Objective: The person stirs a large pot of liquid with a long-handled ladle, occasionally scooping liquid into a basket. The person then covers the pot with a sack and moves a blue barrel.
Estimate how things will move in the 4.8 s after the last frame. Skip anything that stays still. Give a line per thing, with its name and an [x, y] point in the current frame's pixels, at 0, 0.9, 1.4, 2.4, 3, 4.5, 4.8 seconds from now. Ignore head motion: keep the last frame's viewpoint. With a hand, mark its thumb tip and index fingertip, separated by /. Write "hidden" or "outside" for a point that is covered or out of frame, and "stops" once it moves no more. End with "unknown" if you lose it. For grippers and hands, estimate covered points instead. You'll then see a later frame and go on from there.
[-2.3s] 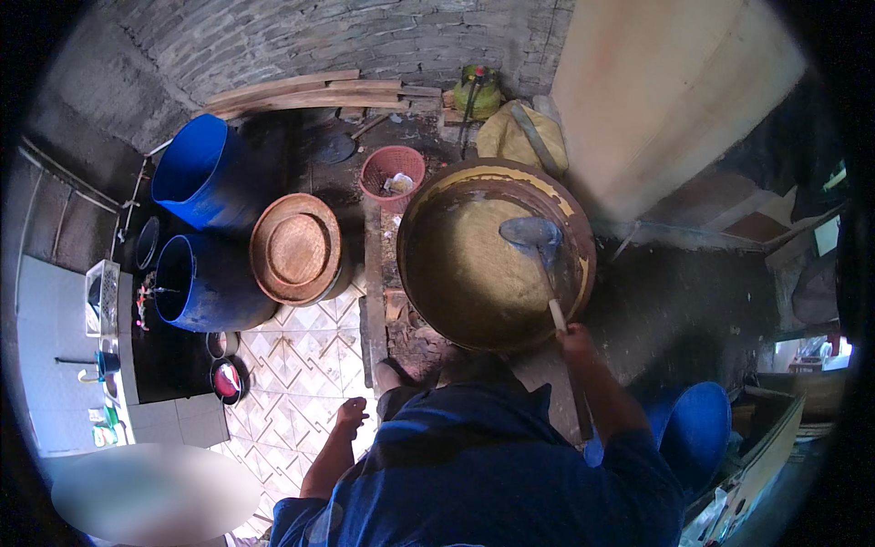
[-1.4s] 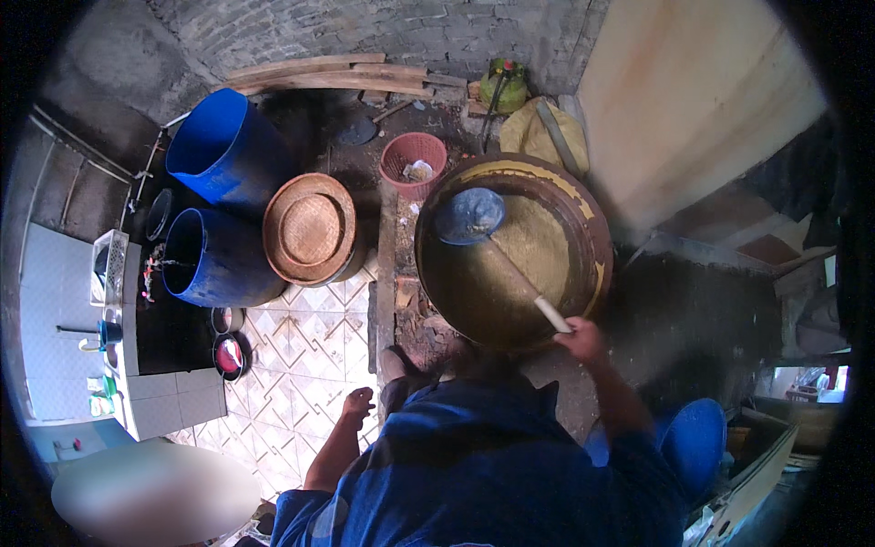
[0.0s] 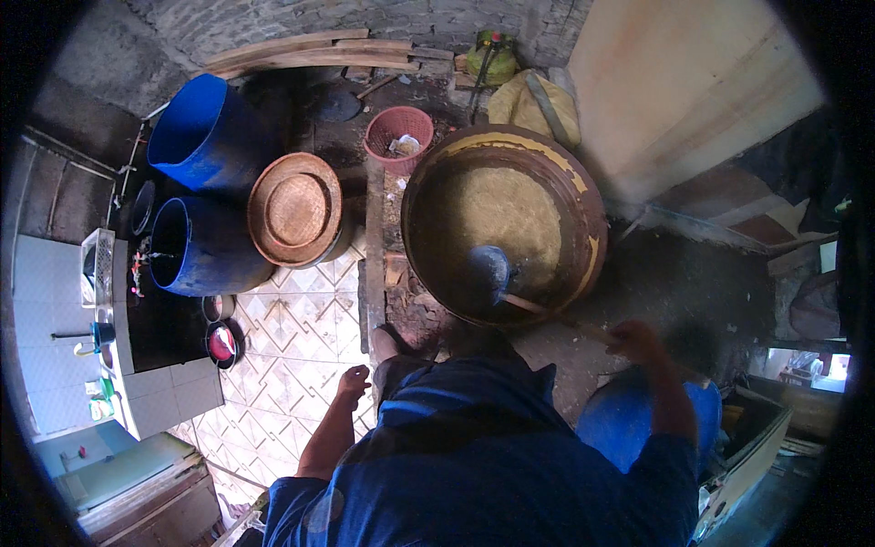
long-handled blue mesh net ladle: [543, 310] [493, 258] [521, 272] [561, 278] [495, 245] [581, 308] [550, 312]
right hand: [611, 356]/[614, 339] [511, 296]/[515, 295] [538, 332]/[537, 332] [565, 313]/[570, 313] [513, 291]/[519, 285] [643, 319]/[642, 307] [611, 339]/[610, 325]

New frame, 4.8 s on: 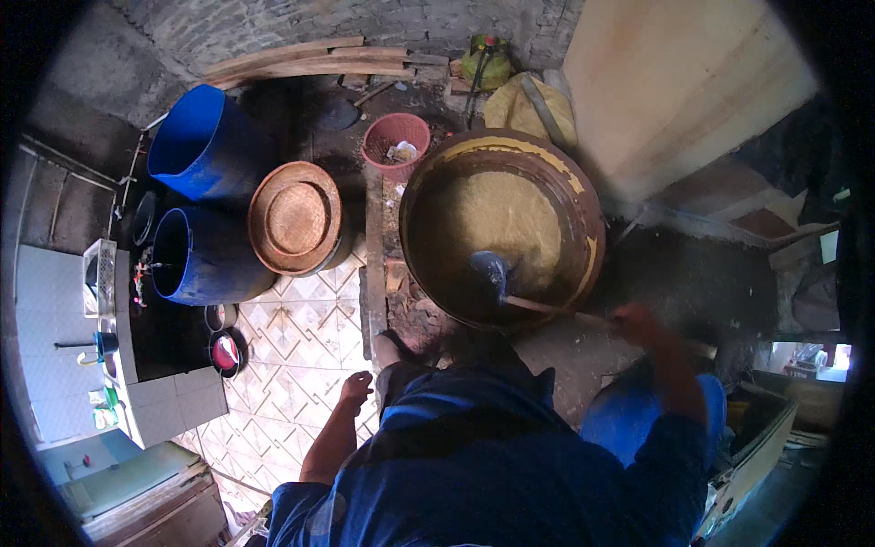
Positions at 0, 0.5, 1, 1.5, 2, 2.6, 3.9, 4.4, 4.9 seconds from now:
long-handled blue mesh net ladle: [550, 309] [499, 292] [496, 263] [540, 311] [561, 328] [547, 262] [630, 275] [572, 306] [508, 298]
left hand: [371, 376]/[369, 374] [364, 375]/[364, 375] [362, 376]/[362, 377] [370, 363]/[370, 362] [375, 352]/[372, 351] [364, 374]/[362, 373] [369, 366]/[368, 365] [371, 368]/[368, 366] [365, 372]/[363, 371]
right hand: [611, 334]/[610, 321] [538, 333]/[542, 327] [511, 307]/[516, 304] [554, 373]/[557, 370] [562, 366]/[560, 367] [546, 285]/[552, 286] [678, 289]/[673, 283] [624, 330]/[624, 316] [551, 336]/[555, 331]

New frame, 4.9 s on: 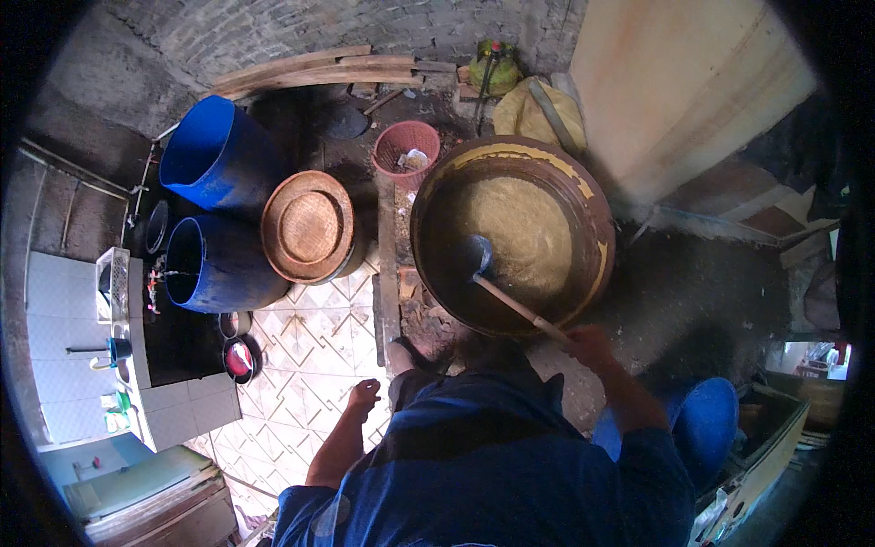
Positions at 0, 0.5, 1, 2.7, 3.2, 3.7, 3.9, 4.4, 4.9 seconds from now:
long-handled blue mesh net ladle: [520, 309] [507, 272] [533, 289] [513, 260] [604, 270] [634, 292] [612, 308] [546, 319] [506, 288]
right hand: [562, 347]/[566, 341] [523, 307]/[530, 304] [550, 343]/[554, 336] [531, 299]/[540, 291] [648, 308]/[652, 294] [677, 307]/[674, 297] [659, 324]/[657, 315] [602, 351]/[603, 339] [533, 325]/[535, 323]

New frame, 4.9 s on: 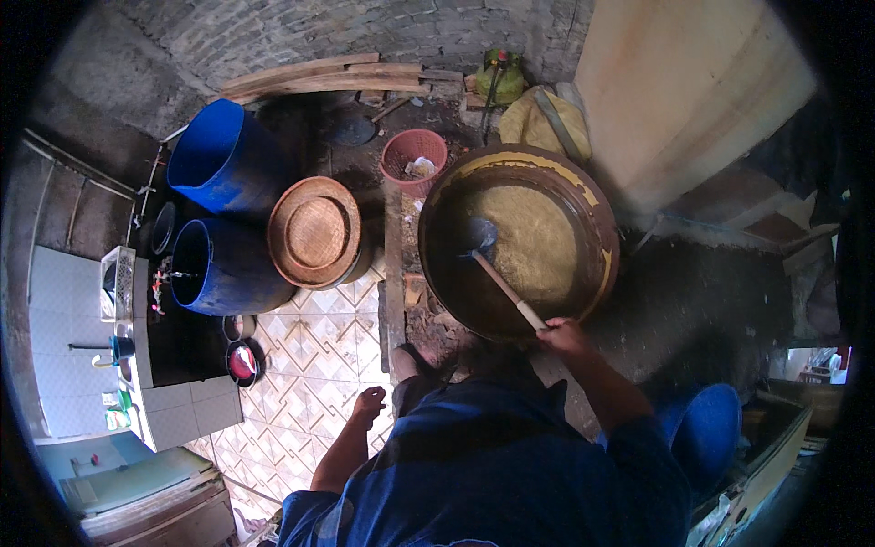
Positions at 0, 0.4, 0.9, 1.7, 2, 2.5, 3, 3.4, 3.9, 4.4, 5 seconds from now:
long-handled blue mesh net ladle: [511, 294] [514, 272] [548, 316] [580, 307] [571, 280] [526, 260] [559, 274] [644, 270] [613, 317] [555, 324] [509, 281]
right hand: [538, 331]/[540, 329] [529, 308]/[533, 303] [565, 377]/[566, 369] [577, 345]/[577, 348] [573, 312]/[575, 313] [535, 294]/[545, 286] [592, 319]/[597, 309] [686, 302]/[685, 281] [665, 334]/[660, 321] [613, 352]/[611, 338] [531, 317]/[535, 311]

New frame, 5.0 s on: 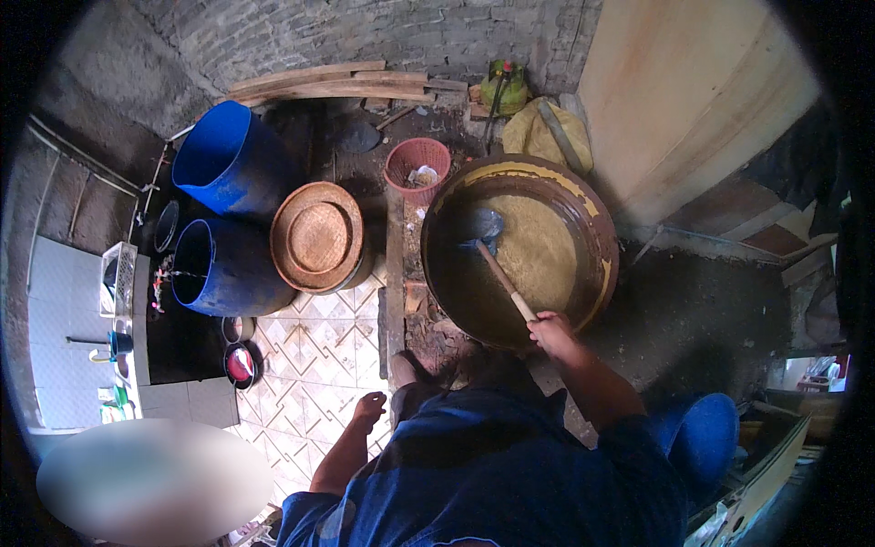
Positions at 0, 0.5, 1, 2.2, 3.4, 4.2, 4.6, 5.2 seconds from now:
long-handled blue mesh net ladle: [510, 289] [543, 309] [562, 358] [527, 268] [543, 270] [457, 182] [419, 159] [395, 145]
left hand: [385, 396]/[382, 395] [385, 394]/[383, 394] [397, 372]/[394, 371] [381, 401]/[379, 401] [391, 375]/[389, 375] [350, 176]/[352, 176] [335, 143]/[343, 138] [349, 76]/[346, 71]
right hand: [531, 324]/[535, 319] [557, 364]/[557, 355] [571, 407]/[567, 404] [535, 305]/[545, 296] [596, 358]/[606, 336] [515, 278]/[525, 261] [457, 263]/[472, 251] [408, 233]/[406, 244]

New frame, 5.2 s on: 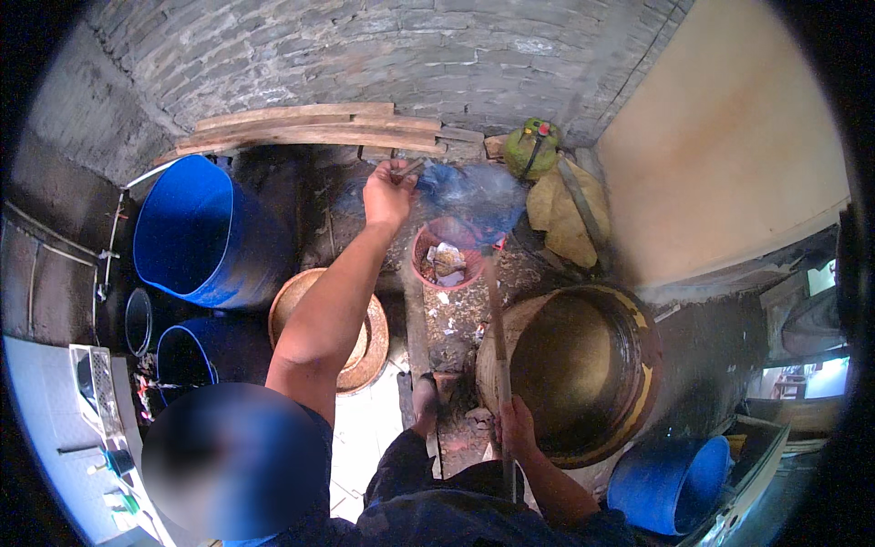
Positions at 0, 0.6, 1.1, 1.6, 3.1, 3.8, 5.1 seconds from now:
long-handled blue mesh net ladle: [496, 308] [490, 304] [489, 313] [496, 327] [453, 483] [407, 521] [414, 515]
left hand: [413, 177]/[404, 165] [417, 187]/[410, 168] [395, 183]/[387, 169] [381, 203]/[367, 192] [506, 477]/[511, 471] [409, 510]/[420, 502] [411, 505]/[416, 497]
right hand: [506, 402]/[501, 410] [495, 392]/[490, 395] [497, 403]/[494, 406] [504, 412]/[503, 417] [559, 494]/[565, 477] [592, 389]/[591, 392] [513, 407]/[512, 396]

